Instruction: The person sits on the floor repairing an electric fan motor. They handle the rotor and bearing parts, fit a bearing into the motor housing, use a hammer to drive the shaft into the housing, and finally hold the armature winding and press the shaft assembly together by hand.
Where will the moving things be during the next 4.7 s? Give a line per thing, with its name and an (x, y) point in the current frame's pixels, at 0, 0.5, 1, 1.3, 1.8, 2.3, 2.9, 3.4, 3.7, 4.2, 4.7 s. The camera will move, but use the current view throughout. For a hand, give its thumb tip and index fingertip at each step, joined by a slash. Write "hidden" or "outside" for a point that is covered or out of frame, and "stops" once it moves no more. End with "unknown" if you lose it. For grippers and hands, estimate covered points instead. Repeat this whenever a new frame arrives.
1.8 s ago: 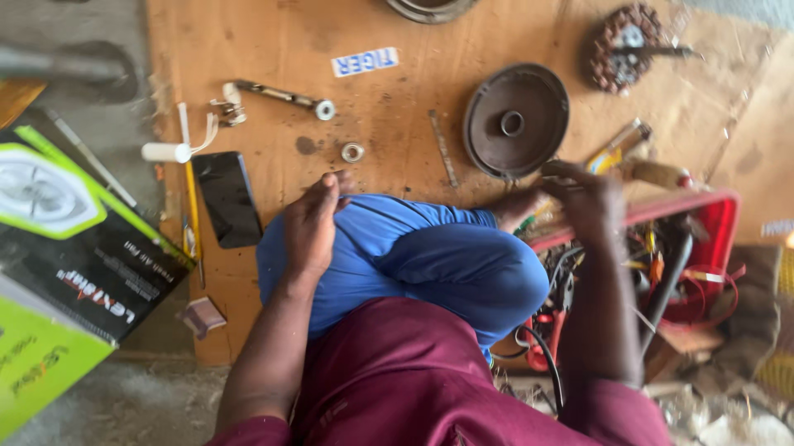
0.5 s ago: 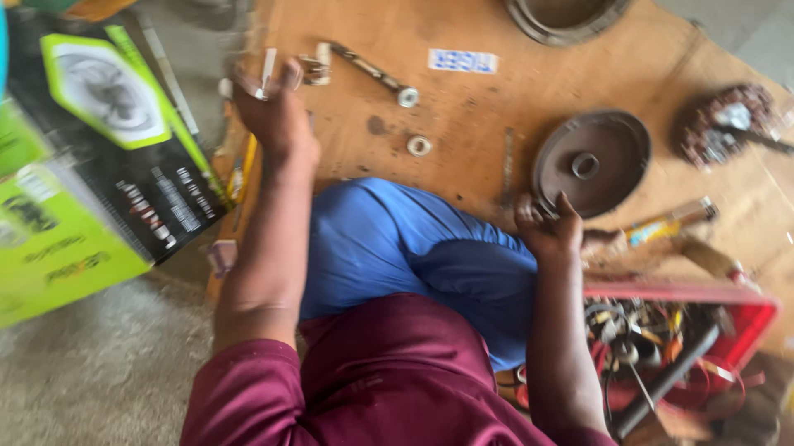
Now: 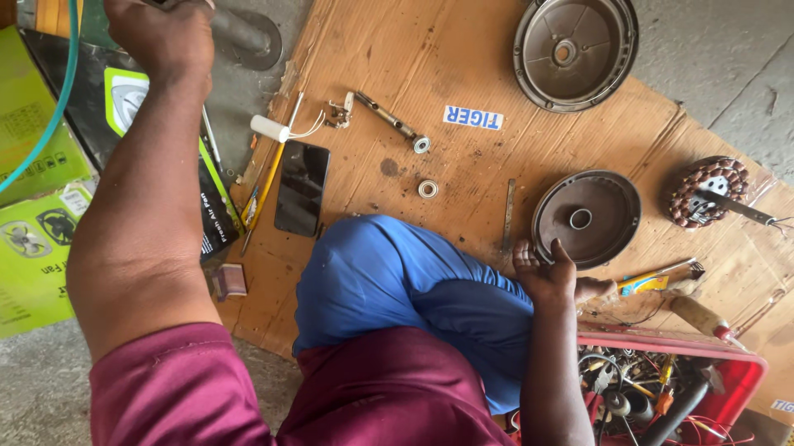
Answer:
dark brown motor cover: (586, 219) (581, 223) (569, 226) (570, 230) (565, 207) (523, 202) (524, 198) (511, 195) (510, 211) (491, 218) (487, 218)
small steel ball bearing: (422, 145) (422, 145) (422, 145) (422, 145) (422, 145) hidden hidden (469, 226) (505, 226) (505, 236) (500, 234)
left hand: outside outside (323, 114)/(307, 108) (392, 166)/(386, 157) (415, 186)/(405, 180) (431, 136)/(403, 153) (509, 289)/(509, 287) (464, 232)/(464, 209) (492, 229)/(500, 202) (486, 231)/(501, 213) (478, 222)/(494, 210)
right hand: (558, 238)/(537, 236) (556, 240)/(533, 236) (545, 244)/(529, 240) (549, 244)/(546, 238) (554, 245)/(554, 236) (520, 243)/(519, 238) (540, 243)/(511, 233) (501, 232)/(510, 229) (510, 258)/(525, 243) (498, 274)/(514, 255) (497, 275)/(511, 254)

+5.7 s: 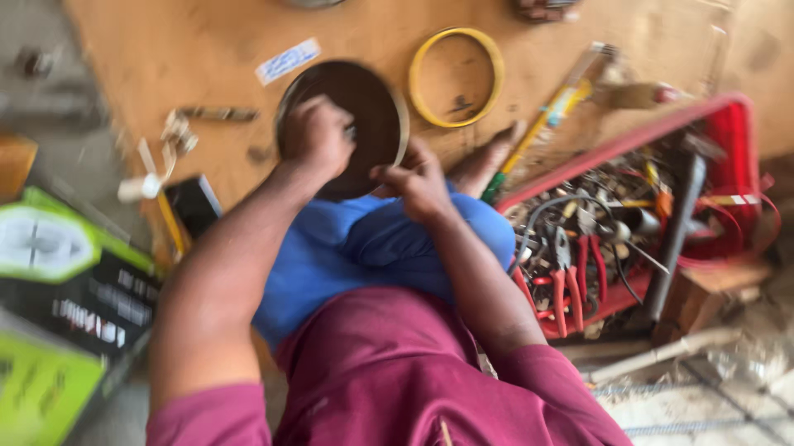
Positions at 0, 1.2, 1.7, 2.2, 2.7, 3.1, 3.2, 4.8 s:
dark brown motor cover: (342, 129) (147, 144) outside outside (3, 64) (24, 45) (29, 47) (18, 39)
small steel ball bearing: (349, 130) (152, 143) hidden hidden hidden hidden hidden hidden
metal-handled hammer: (677, 225) (689, 195) (597, 154) (441, 84) outside outside outside outside
left hand: (345, 136)/(346, 123) (188, 198)/(165, 177) outside outside outside outside outside outside
right hand: (377, 169)/(375, 138) (623, 264)/(645, 254) unknown

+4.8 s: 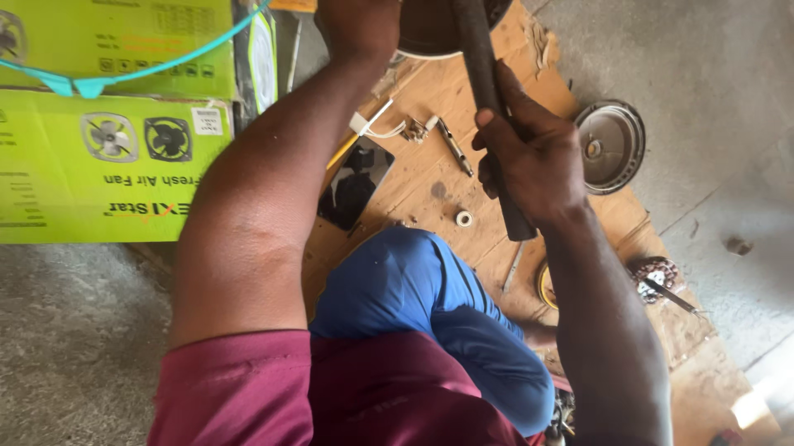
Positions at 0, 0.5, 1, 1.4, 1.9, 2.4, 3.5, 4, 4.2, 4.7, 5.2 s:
metal-handled hammer: (486, 87) (504, 96) (484, 98) (487, 93) (482, 96) (470, 89) (497, 88) (510, 99) (480, 92) (488, 83) (506, 91)
left hand: outside outside outside/(378, 3) outside outside/(381, 3) outside/(380, 2) outside unknown
right hand: (481, 115)/(498, 66) (497, 145)/(519, 96) (475, 142)/(497, 89) (475, 141)/(500, 87) (483, 153)/(510, 104) (479, 141)/(492, 95) (499, 141)/(512, 94) (501, 147)/(520, 97) (488, 142)/(500, 102) (498, 147)/(507, 107) (514, 144)/(527, 104)

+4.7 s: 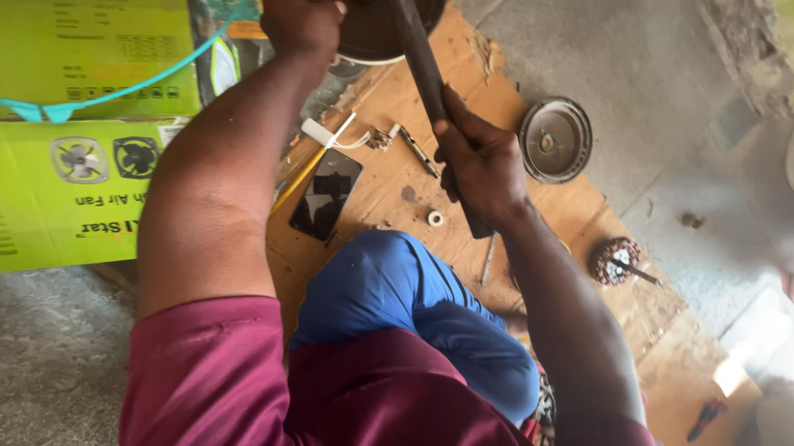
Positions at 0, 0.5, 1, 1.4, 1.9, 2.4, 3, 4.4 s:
dark brown motor cover: (376, 22) (375, 25) (372, 16) outside (412, 105) (564, 230) (575, 230) (571, 225)
silver-rimmed motor housing: (555, 140) (555, 140) (555, 140) (555, 140) (555, 140) (555, 140) (555, 140) (546, 163)
small steel ball bearing: hidden hidden hidden outside (413, 107) (561, 232) (572, 229) (567, 226)
metal-handled hammer: (427, 74) (442, 79) (437, 75) (481, 125) (451, 293) (463, 310) (479, 315) (473, 329)
left hand: (333, 3)/(319, 4) (328, 3)/(319, 9) outside/(321, 9) outside (362, 92)/(350, 85) (532, 221)/(521, 229) (528, 226)/(517, 228) (429, 235)/(427, 211)
right hand: (442, 129)/(447, 94) (454, 124)/(463, 90) (442, 120)/(451, 78) (488, 195)/(482, 169) (442, 314)/(439, 314) (486, 368)/(464, 325) (522, 378)/(479, 330) (540, 155)/(519, 157)

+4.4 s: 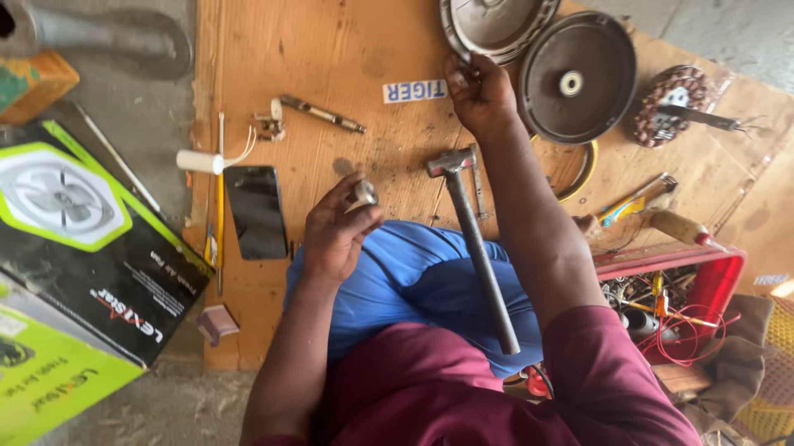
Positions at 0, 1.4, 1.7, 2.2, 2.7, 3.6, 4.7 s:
silver-rimmed motor housing: (499, 17) (461, 172) (456, 189) (456, 203) (455, 203) (311, 145) hidden
small steel ball bearing: (363, 195) (388, 185) (415, 167) (439, 184) (442, 185) (307, 132) hidden
left hand: (370, 209)/(362, 176) (392, 200)/(393, 152) (420, 187)/(417, 166) (436, 210)/(443, 194) (434, 206)/(447, 196) (280, 200)/(262, 175) (287, 139)/(289, 145)
right hand: (482, 13)/(459, 27) (471, 224)/(461, 198) (463, 237)/(459, 208) (461, 250)/(457, 221) (461, 253)/(455, 229) (448, 233)/(432, 202) (524, 222)/(523, 223)

